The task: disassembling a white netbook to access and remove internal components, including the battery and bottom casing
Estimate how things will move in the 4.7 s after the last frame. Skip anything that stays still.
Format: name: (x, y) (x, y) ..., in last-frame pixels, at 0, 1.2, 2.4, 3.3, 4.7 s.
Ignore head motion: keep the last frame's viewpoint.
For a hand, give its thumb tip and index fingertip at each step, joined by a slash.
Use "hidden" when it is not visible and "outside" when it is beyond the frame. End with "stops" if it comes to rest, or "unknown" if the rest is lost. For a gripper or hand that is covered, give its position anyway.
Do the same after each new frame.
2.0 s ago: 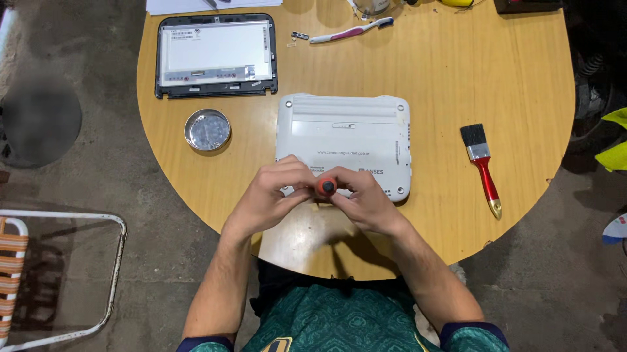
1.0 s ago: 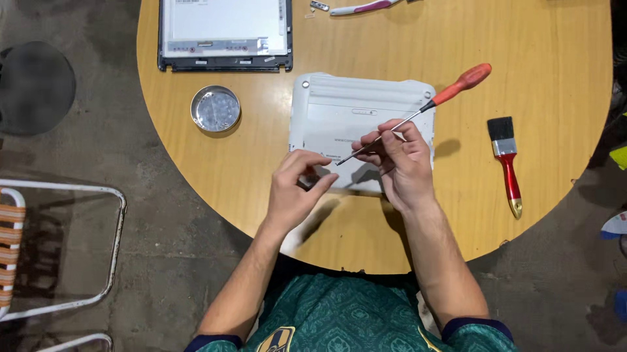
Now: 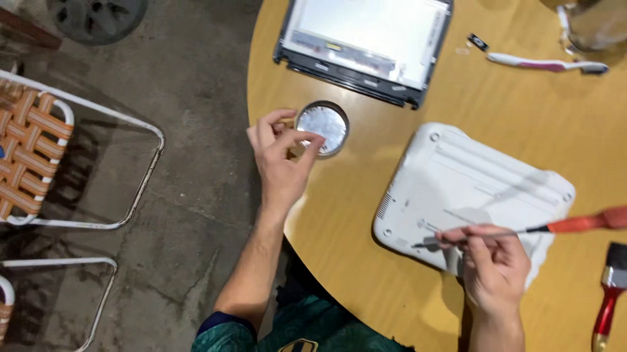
red-handled screwdriver: (544, 229) (540, 232) (431, 266) (423, 273) (419, 266)
left hand: (323, 138)/(316, 139) (331, 157)/(315, 133) (391, 249)/(387, 221) (446, 279)/(428, 270) (431, 266)/(416, 265)
right hand: (472, 239)/(472, 232) (471, 241)/(471, 234) (406, 259)/(406, 261) (395, 264)/(393, 247) (400, 270)/(405, 251)

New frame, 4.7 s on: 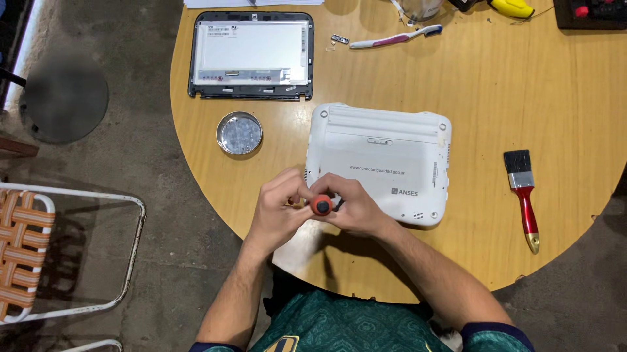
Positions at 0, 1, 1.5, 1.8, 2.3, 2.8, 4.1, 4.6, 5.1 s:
red-handled screwdriver: (321, 204) (330, 201) (393, 131) (392, 141) (390, 142) (385, 144) (392, 144) (495, 148) (508, 159)
left hand: (329, 201)/(313, 202) (334, 205)/(317, 198) (317, 199)/(310, 187) (316, 193)/(307, 184) (295, 182)/(291, 178) (228, 141)/(226, 144) (278, 268)/(298, 258) unknown
right hand: (307, 212)/(312, 199) (309, 210)/(318, 207) (348, 156)/(334, 171) (347, 159)/(333, 172) (345, 161)/(331, 175) (345, 166)/(334, 179) (342, 162)/(330, 173) (430, 161)/(412, 173) (486, 196)/(471, 219)

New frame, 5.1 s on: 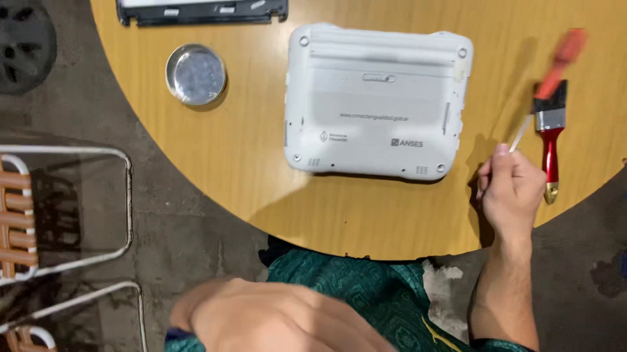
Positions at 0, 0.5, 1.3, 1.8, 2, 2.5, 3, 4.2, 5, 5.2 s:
red-handled screwdriver: (541, 98) (508, 87) (501, 78) (506, 78) (511, 77) (512, 66) stops
netbook battery pack: (383, 50) (383, 50) (383, 50) (383, 50) (383, 50) (383, 50) (383, 50) (383, 50) (373, 67) (377, 66)
right hand: (505, 146)/(482, 173) (491, 138)/(496, 160) (483, 130)/(496, 141) (482, 128)/(492, 137) (486, 126)/(496, 133) (477, 121)/(482, 117) (458, 123)/(468, 107) (374, 96)/(379, 92) (391, 92)/(395, 82) (403, 87)/(407, 62)

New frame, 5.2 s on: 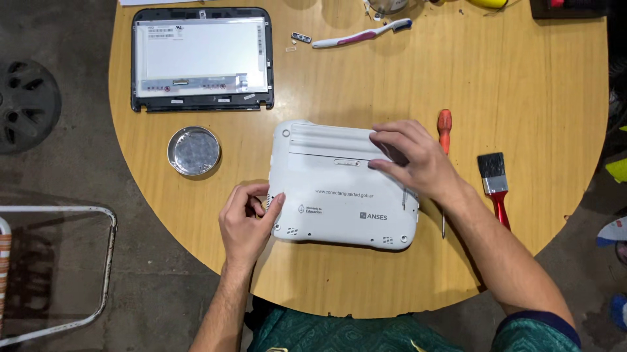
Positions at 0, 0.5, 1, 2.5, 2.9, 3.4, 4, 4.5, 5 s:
red-handled screwdriver: (445, 152) (445, 152) (445, 152) (445, 152) (445, 152) (445, 152) (445, 152) (563, 157) (483, 145)
netbook battery pack: (348, 142) (348, 138) (350, 128) (364, 34) (371, 36) stops
left hand: (280, 195)/(265, 189) (280, 195)/(266, 188) (280, 196)/(266, 189) (280, 195)/(268, 188) (278, 199)/(268, 193) (281, 217)/(273, 204) (283, 216)/(270, 200) (293, 221)/(276, 199) (297, 222)/(278, 197)
right hand: (369, 159)/(371, 141) (374, 150)/(373, 138) (373, 124)/(380, 115) (368, 53)/(385, 21) (393, 81)/(402, 59) (400, 176)/(404, 162) (433, 151)/(457, 129) (547, 140)/outside (470, 137)/(550, 106)

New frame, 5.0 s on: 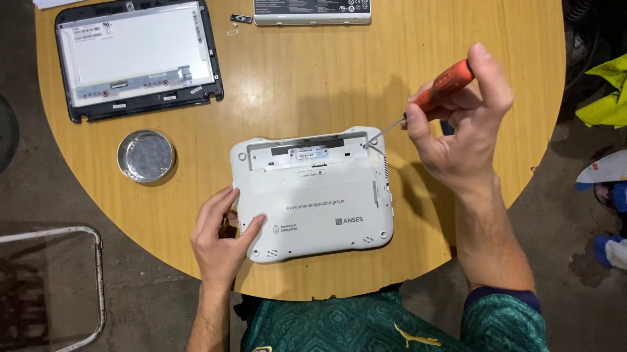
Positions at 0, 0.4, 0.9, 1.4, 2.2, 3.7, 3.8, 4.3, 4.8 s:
red-handled screwdriver: (416, 110) (414, 109) (411, 128) (410, 133) (399, 124) (420, 121) (419, 114) (445, 97) (456, 93)
left hand: (262, 214)/(237, 192) (261, 215)/(237, 192) (262, 216)/(237, 192) (261, 204)/(238, 180) (386, 139)/(372, 137) (390, 141)/(374, 137) (389, 138)/(374, 132) (355, 120)/(351, 117) (341, 159)/(338, 146)
right hand: (412, 103)/(478, 58) (412, 101)/(476, 58) (431, 121)/(454, 104) (429, 137)/(408, 110) (371, 134)/(389, 117) (376, 137)/(393, 114) (382, 131)/(400, 117) (409, 113)/(422, 98) (426, 111)/(444, 92)

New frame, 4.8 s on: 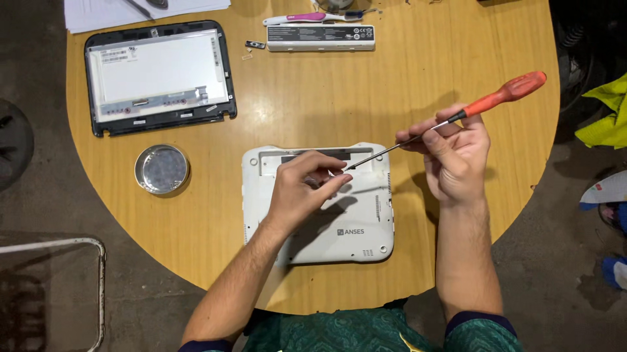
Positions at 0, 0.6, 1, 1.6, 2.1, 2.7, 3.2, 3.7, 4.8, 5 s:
red-handled screwdriver: (455, 117) (413, 126) (400, 132) (402, 131) (394, 129) (375, 135) (344, 147) (352, 133) (366, 149) (362, 141)
left hand: (347, 177)/(344, 165) (185, 183)/(183, 180) (147, 184)/(139, 185) (155, 187)/(148, 183) (185, 201)/(181, 193) (229, 210)/(228, 195) (302, 174)/(303, 144) (375, 137)/(351, 132) (354, 166)/(356, 162) (358, 165)/(351, 158)
right hand: (427, 133)/(444, 116) (392, 143)/(405, 123) (387, 140)/(399, 126) (388, 140)/(400, 127) (378, 133)/(385, 125) (356, 141)/(362, 128) (328, 154)/(322, 146) (338, 153)/(346, 152) (351, 159)/(351, 169) (347, 160)/(351, 159)

